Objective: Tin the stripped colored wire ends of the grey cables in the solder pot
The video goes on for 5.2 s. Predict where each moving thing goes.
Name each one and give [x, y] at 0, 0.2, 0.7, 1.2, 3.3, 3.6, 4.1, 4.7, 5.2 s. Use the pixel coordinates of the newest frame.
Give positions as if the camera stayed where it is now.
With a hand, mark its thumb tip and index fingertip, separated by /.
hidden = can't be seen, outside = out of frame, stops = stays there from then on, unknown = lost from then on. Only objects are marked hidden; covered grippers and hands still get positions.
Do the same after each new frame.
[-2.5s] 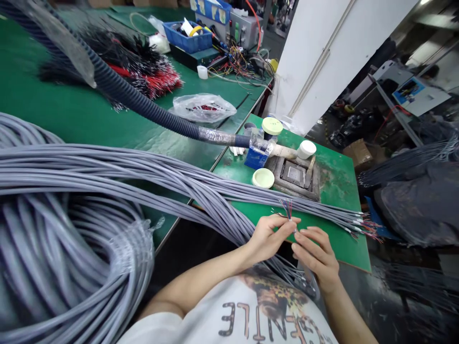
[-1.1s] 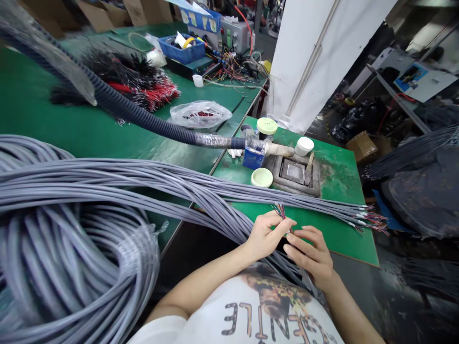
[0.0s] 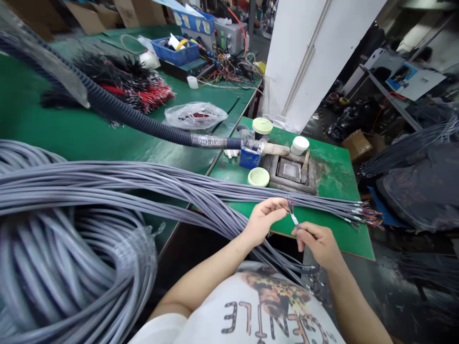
grey cable with colored wire ends: [297, 225] [297, 225] [295, 223] [297, 213] [299, 204] [304, 212] hidden hidden hidden
grey cable with colored wire ends: hidden hidden hidden hidden hidden hidden [360, 234] [301, 235] [309, 229]
left hand: [288, 212]/[288, 207] [283, 204]/[285, 201] [285, 205]/[283, 204] [283, 203]/[281, 204] [288, 210]/[290, 204] [292, 213]/[291, 212] [305, 230]/[307, 224] [297, 225]/[300, 225] [309, 226]/[300, 229]
right hand: [298, 230]/[293, 238] [298, 230]/[293, 237] [296, 229]/[292, 233] [283, 211]/[283, 197] [361, 282]/[356, 285] [301, 245]/[292, 240] [355, 242]/[345, 234] [301, 246]/[298, 252] [305, 232]/[301, 238]

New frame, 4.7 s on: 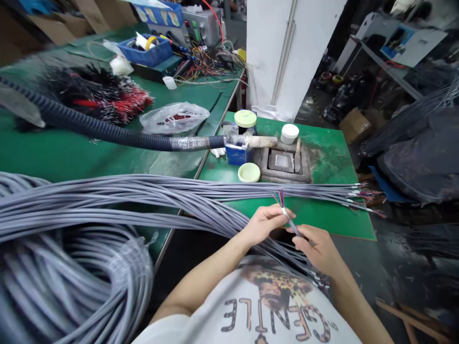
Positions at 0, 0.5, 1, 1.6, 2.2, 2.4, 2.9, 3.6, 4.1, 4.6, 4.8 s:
grey cable with colored wire ends: [293, 226] [301, 219] [304, 216] [301, 216] [300, 214] [299, 213] [288, 197] [268, 167] [269, 164] [301, 160] [300, 160]
left hand: [288, 218]/[292, 217] [299, 217]/[292, 220] [291, 200]/[290, 199] [290, 197]/[289, 195] [286, 195]/[284, 200] [287, 197]/[284, 201] [276, 197]/[275, 198] [261, 199]/[264, 198] stops
right hand: [295, 237]/[292, 243] [298, 223]/[295, 229] [305, 218]/[299, 222] [303, 218]/[297, 222] [301, 217]/[295, 217] [297, 214]/[293, 205] [278, 192]/[278, 198] [253, 165]/[257, 171] [258, 161]/[261, 166] [291, 155]/[292, 158] [291, 157]/[292, 159]

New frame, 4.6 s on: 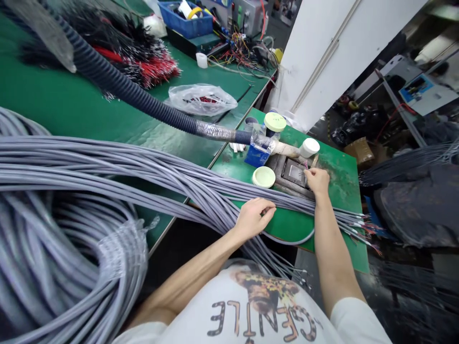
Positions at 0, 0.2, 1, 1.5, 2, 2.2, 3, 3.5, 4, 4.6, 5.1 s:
grey cable with colored wire ends: [315, 178] [313, 177] [291, 177] [283, 176] [314, 175] [313, 176] [316, 183] [295, 210] [286, 211] [295, 229] [289, 229]
left hand: [273, 209]/[276, 210] [273, 209]/[275, 210] [274, 209]/[276, 209] [274, 209]/[275, 209] [273, 209]/[276, 209] [273, 209]/[275, 209] [274, 208]/[276, 209] [284, 203]/[284, 202] [278, 199]/[287, 201] [290, 222]/[294, 223] [286, 219]/[290, 218]
right hand: [307, 170]/[305, 173] [306, 172]/[305, 174] [280, 171]/[281, 179] [271, 173]/[272, 178] [306, 168]/[306, 171] [305, 170]/[304, 173] [306, 172]/[304, 180] [286, 200]/[286, 211] [284, 215]/[279, 211] [282, 207]/[280, 206] [299, 202]/[297, 204]

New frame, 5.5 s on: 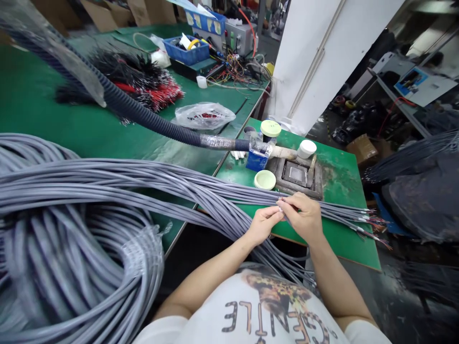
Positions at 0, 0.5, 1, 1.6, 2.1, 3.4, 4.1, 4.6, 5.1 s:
grey cable with colored wire ends: [288, 220] [280, 222] [303, 171] [282, 160] [277, 160] [314, 160] [296, 237] stops
left hand: [284, 213]/[288, 218] [273, 204]/[279, 203] [254, 190]/[258, 190] [248, 186]/[253, 189] [249, 186]/[253, 189] [249, 187]/[253, 188] [292, 223]/[299, 230] [292, 223]/[298, 227] [294, 225]/[298, 232]
right hand: [280, 202]/[278, 207] [290, 218]/[280, 210] [302, 172]/[295, 170] [278, 159]/[276, 162] [272, 161]/[271, 164] [314, 158]/[309, 162] [301, 253]/[296, 246] [302, 258]/[298, 248] [301, 258]/[298, 248]

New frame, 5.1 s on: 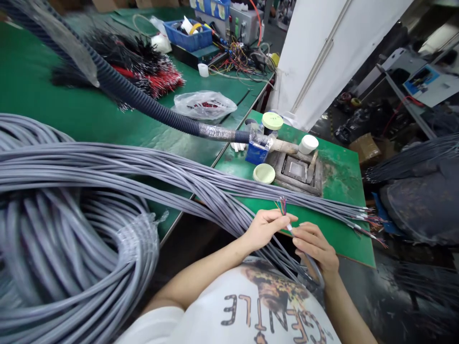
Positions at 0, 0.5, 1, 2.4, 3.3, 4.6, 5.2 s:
grey cable with colored wire ends: [294, 233] [303, 238] [303, 243] [301, 237] [317, 209] hidden hidden
left hand: [291, 219]/[295, 227] [302, 229]/[305, 238] [294, 219]/[291, 218] [298, 226]/[295, 225] [308, 212]/[307, 209] [303, 231]/[299, 230] [291, 217]/[287, 215]
right hand: [297, 252]/[294, 242] [303, 243]/[300, 244] [300, 247]/[298, 249] [298, 241]/[297, 246] [312, 262]/[302, 264] [302, 241]/[293, 245] [298, 238]/[290, 243]

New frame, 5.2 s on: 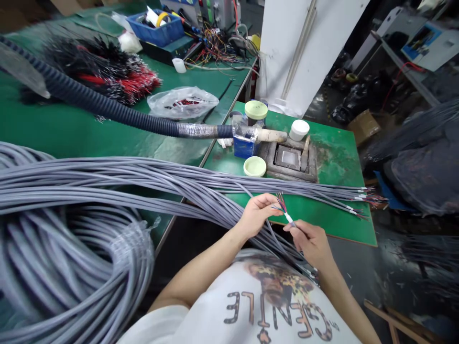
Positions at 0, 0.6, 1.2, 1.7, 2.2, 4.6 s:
grey cable with colored wire ends: [294, 225] [289, 229] [286, 233] [294, 221] [300, 221] [307, 160]
left hand: [282, 208]/[279, 206] [278, 208]/[276, 213] [277, 215]/[275, 218] [284, 208]/[281, 207] [289, 210]/[287, 209] [224, 242]/[232, 237]
right hand: [292, 228]/[284, 233] [288, 234]/[280, 235] [285, 237]/[277, 241] [294, 223]/[282, 214] [286, 222]/[288, 200] [295, 155]/[297, 159]

